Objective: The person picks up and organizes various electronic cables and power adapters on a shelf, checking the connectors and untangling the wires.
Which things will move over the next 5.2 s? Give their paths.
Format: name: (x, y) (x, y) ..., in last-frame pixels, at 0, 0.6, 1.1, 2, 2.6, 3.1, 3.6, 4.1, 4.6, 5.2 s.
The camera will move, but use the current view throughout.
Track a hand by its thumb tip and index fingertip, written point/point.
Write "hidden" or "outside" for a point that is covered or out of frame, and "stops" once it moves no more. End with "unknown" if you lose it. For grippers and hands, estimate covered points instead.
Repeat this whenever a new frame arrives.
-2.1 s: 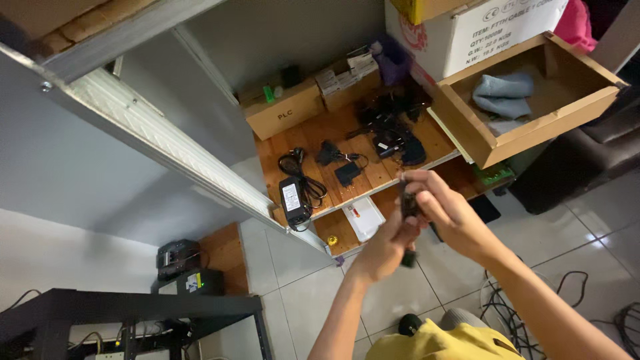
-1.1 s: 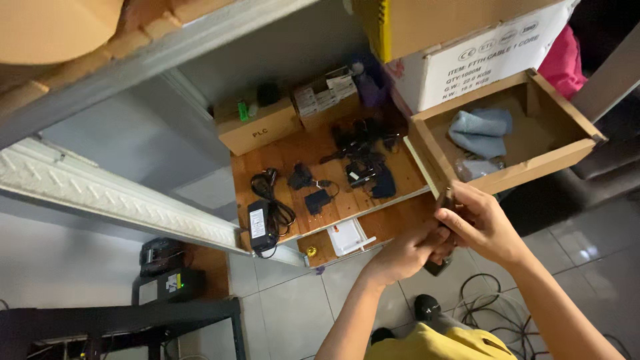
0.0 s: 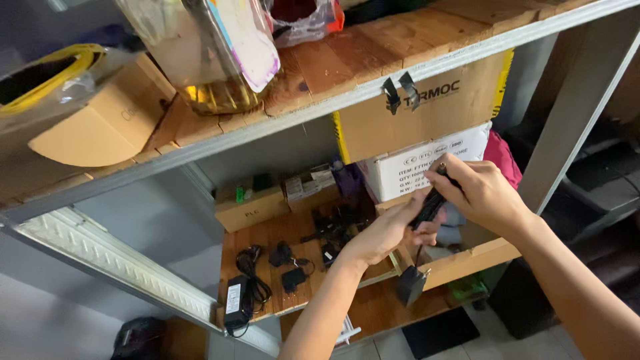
black power adapter with bundled cable: (428, 208) (410, 172) (362, 171) (359, 194) (377, 233) (394, 233) (401, 230) (392, 232) (397, 237) (418, 242)
piece of black tape: (409, 90) (409, 90) (409, 90) (422, 140) (393, 244) (391, 240) (398, 237) hidden hidden hidden
left hand: (416, 191)/(443, 204) (404, 181)/(412, 193) (356, 171)/(369, 186) (351, 193)/(372, 199) (366, 237)/(372, 239) (383, 243)/(387, 240) (386, 233)/(393, 241) (376, 230)/(381, 241) (378, 231)/(382, 242) (400, 234)/(400, 246)
right hand: (432, 181)/(440, 175) (422, 146)/(422, 138) (437, 101)/(431, 98) (436, 153)/(434, 151) (405, 250)/(409, 247) (399, 242)/(406, 244) (402, 236)/(409, 239) (400, 242)/(403, 243) (407, 246)/(414, 251) (423, 251)/(423, 232)

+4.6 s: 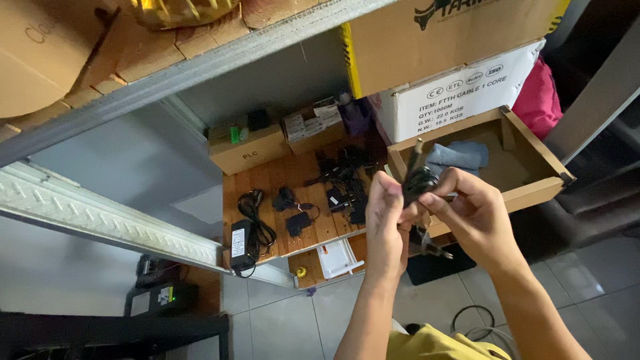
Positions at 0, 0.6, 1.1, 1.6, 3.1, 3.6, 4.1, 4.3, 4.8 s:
black power adapter with bundled cable: (416, 190) (442, 196) (447, 202) (444, 199) (413, 185) (425, 191) (420, 194) (417, 196) (412, 185)
left hand: (394, 186)/(398, 196) (422, 188)/(419, 202) (429, 196)/(449, 192) (424, 195)/(431, 186) (401, 193)/(409, 185) (417, 204)/(416, 219) (409, 201)/(405, 228) (406, 204)/(404, 234) (402, 182)/(425, 177)
right hand: (427, 200)/(435, 205) (445, 205)/(447, 184) (449, 214)/(439, 197) (451, 208)/(451, 202) (422, 199)/(418, 191) (435, 197)/(435, 192) (427, 197)/(419, 187) (426, 204)/(429, 203) (423, 189)/(428, 190)

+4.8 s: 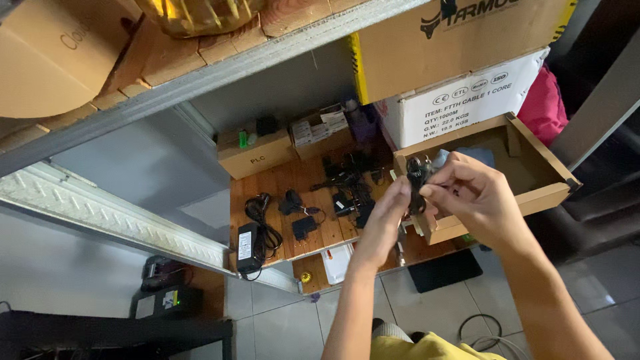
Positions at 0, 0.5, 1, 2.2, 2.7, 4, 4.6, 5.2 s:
black power adapter with bundled cable: (416, 188) (411, 185) (419, 192) (422, 188) (423, 184) (416, 203) (420, 170) (407, 165)
left hand: (406, 185)/(429, 180) (399, 196)/(420, 193) (396, 206)/(414, 221) (402, 187)/(422, 190) (410, 192)/(427, 197) (409, 206)/(421, 232) (410, 191)/(423, 184) (398, 175)/(414, 181)
right hand: (427, 191)/(431, 193) (422, 200)/(419, 193) (426, 206)/(432, 207) (422, 191)/(430, 189) (430, 193)/(431, 186) (428, 215)/(415, 208) (415, 185)/(409, 162) (461, 155)/(421, 141)

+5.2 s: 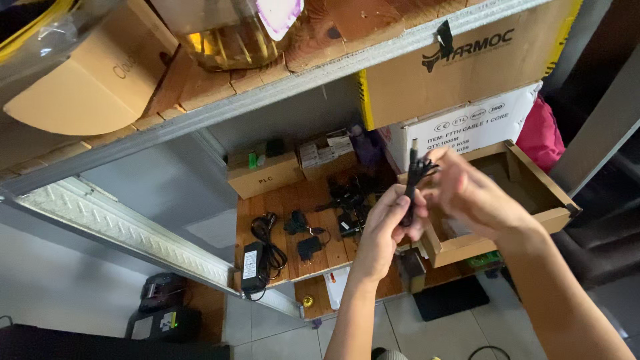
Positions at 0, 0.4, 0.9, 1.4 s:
black power adapter with bundled cable: (412, 188) (400, 184) (384, 197) (393, 216)
piece of black tape: (444, 39) (444, 39) (446, 48) (431, 210)
left hand: (403, 198)/(419, 204) (389, 190)/(407, 203) (377, 199)/(402, 200) (385, 220)/(405, 212)
right hand: (463, 181)/(425, 166) (480, 70)/(485, 58) (461, 58)/(465, 67) (443, 214)/(439, 207)

